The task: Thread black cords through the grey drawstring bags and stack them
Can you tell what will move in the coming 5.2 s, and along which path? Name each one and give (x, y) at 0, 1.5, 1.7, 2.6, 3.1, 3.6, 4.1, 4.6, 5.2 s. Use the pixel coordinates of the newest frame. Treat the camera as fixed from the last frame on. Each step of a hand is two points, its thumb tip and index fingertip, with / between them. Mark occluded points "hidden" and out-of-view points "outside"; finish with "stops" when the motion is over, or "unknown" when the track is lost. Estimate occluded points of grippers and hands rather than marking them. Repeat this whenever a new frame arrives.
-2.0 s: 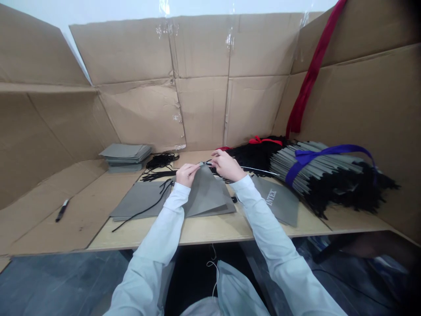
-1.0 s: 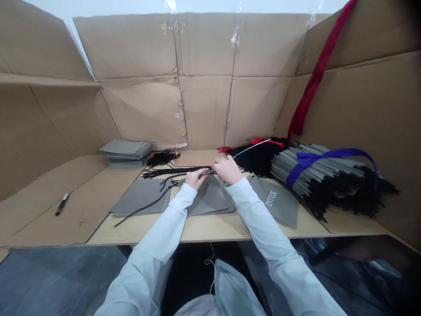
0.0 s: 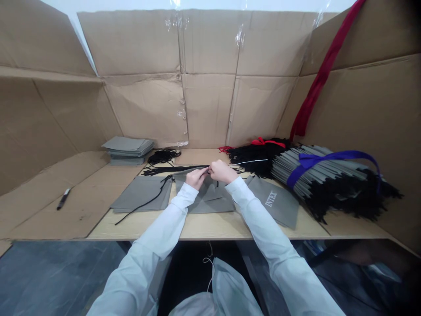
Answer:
grey drawstring bag: (209, 191) (210, 192) (210, 192) (223, 200) (220, 198) (221, 187) (221, 182) (219, 180) (211, 181)
long thin threading needle: (240, 163) (213, 162) (212, 162) (211, 177) (202, 190) (206, 172) (214, 163) (214, 162) (209, 161)
black cord: (148, 204) (140, 209) (138, 209) (139, 219) (138, 219) (185, 190) (188, 186) (192, 181) (186, 184)
left hand: (206, 173)/(209, 169) (205, 172)/(203, 167) (204, 171)/(202, 166) (213, 180)/(212, 181) (213, 177)/(211, 178) (198, 175)/(196, 175) (197, 168)/(192, 166) (194, 164)/(193, 162) (188, 164)/(186, 164)
right hand: (212, 172)/(212, 173) (228, 151)/(225, 154) (222, 153)/(220, 157) (225, 157)/(225, 157) (217, 162)/(216, 163) (230, 160)/(230, 158) (234, 161)/(236, 159) (229, 164)/(230, 163) (229, 162)/(227, 160)

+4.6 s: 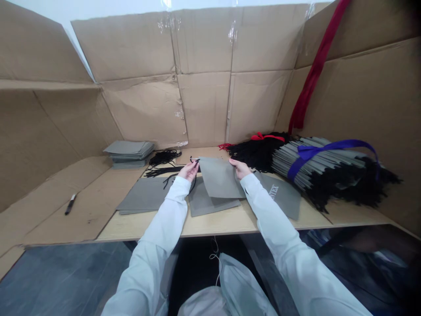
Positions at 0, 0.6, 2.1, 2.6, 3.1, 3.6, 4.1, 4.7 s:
long thin threading needle: (214, 160) (209, 159) (206, 160) (208, 161) (208, 161) (209, 158) (205, 166) (206, 168)
black cord: (193, 180) (188, 183) (186, 180) (188, 180) (188, 179) (189, 172) (186, 180) (185, 180)
left hand: (195, 163)/(194, 161) (189, 163)/(187, 163) (185, 164)/(183, 163) (187, 167)/(186, 166) (179, 165)/(180, 164) (182, 164)/(179, 163) (178, 165)/(175, 164) unknown

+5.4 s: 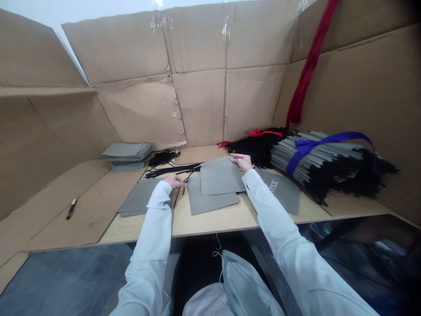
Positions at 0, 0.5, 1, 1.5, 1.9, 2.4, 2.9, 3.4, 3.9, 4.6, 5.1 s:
grey drawstring bag: (221, 176) (221, 174) (216, 177) (213, 180) (214, 182) stops
black cord: (184, 180) (182, 161) (184, 174) (185, 175) (183, 177) (184, 179) (186, 179) (188, 179) (185, 180) (184, 183) (186, 184)
left hand: (188, 186)/(183, 185) (160, 159)/(163, 150) (183, 168)/(182, 167) (184, 166)/(186, 166) (182, 167)/(182, 165) (185, 168)/(184, 168) (185, 169)/(185, 168) (189, 173)/(190, 170) (188, 171)/(189, 172) (187, 176)/(189, 173) (190, 173)/(192, 173)
right hand: (231, 160)/(232, 154) (233, 160)/(234, 155) (227, 162)/(227, 157) (224, 162)/(223, 157) (224, 163)/(223, 158) (226, 156)/(228, 155) (228, 155)/(229, 158) (237, 155)/(235, 158) stops

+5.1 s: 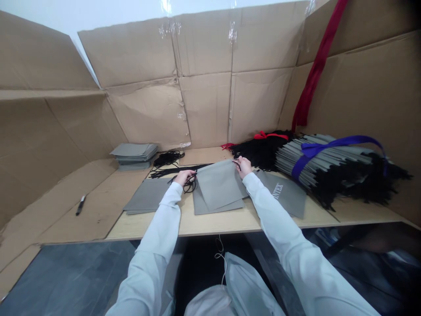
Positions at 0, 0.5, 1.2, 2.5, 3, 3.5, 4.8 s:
grey drawstring bag: (220, 184) (221, 184) (219, 188) hidden (186, 177) (195, 180) (209, 186)
long thin threading needle: (217, 163) (221, 163) (250, 156) (237, 176) (220, 183) hidden hidden
black cord: (190, 184) (192, 188) (187, 186) hidden (201, 160) (218, 160) (228, 161)
left hand: (195, 173)/(196, 174) (203, 180)/(197, 180) (200, 178)/(196, 178) unknown
right hand: (239, 156)/(239, 159) (238, 152)/(239, 155) (269, 148)/(267, 151) (252, 153)/(254, 156) (231, 162)/(234, 160) (219, 162)/(221, 151) (234, 159)/(235, 157)

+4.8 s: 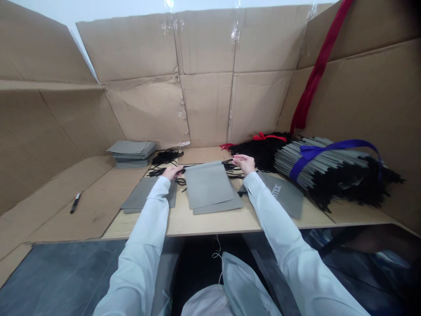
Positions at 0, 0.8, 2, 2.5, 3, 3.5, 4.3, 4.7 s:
grey drawstring bag: (208, 185) (216, 186) (206, 182) (214, 190) (232, 196) stops
grey drawstring bag: (139, 194) (139, 194) (139, 194) (139, 194) (139, 194) (140, 194) (165, 180) (150, 181)
black cord: (228, 162) (232, 163) (229, 161) (237, 168) (234, 178) stops
black cord: hidden hidden hidden hidden hidden (242, 165) (221, 168) (221, 170)
left hand: (183, 167)/(182, 172) (178, 177)/(177, 174) (167, 170)/(164, 167) (173, 170)/(172, 168) unknown
right hand: (233, 159)/(235, 157) (237, 161)/(240, 158) (238, 159)/(240, 157) (243, 163)/(243, 162) (230, 173)/(228, 171) (258, 161)/(256, 161) (230, 166)/(233, 167) (228, 174)/(228, 172)

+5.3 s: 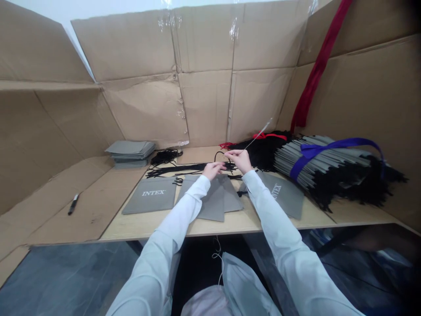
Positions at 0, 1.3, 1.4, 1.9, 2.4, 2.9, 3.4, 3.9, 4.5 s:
long thin threading needle: (257, 137) (223, 163) (224, 164) (235, 166) (237, 166) (239, 166) (241, 166) (229, 168) (227, 165)
black cord: (218, 154) (211, 164) (211, 165) (211, 169) (212, 168) (212, 169) (210, 167) (213, 166) (213, 165)
right hand: (227, 154)/(227, 154) (234, 166)/(238, 164) (236, 165)/(241, 164) (217, 169)/(214, 168) (216, 167)/(213, 167) (215, 168)/(213, 169) (217, 168)/(215, 169) (217, 167)/(216, 167) (217, 166)/(215, 164)

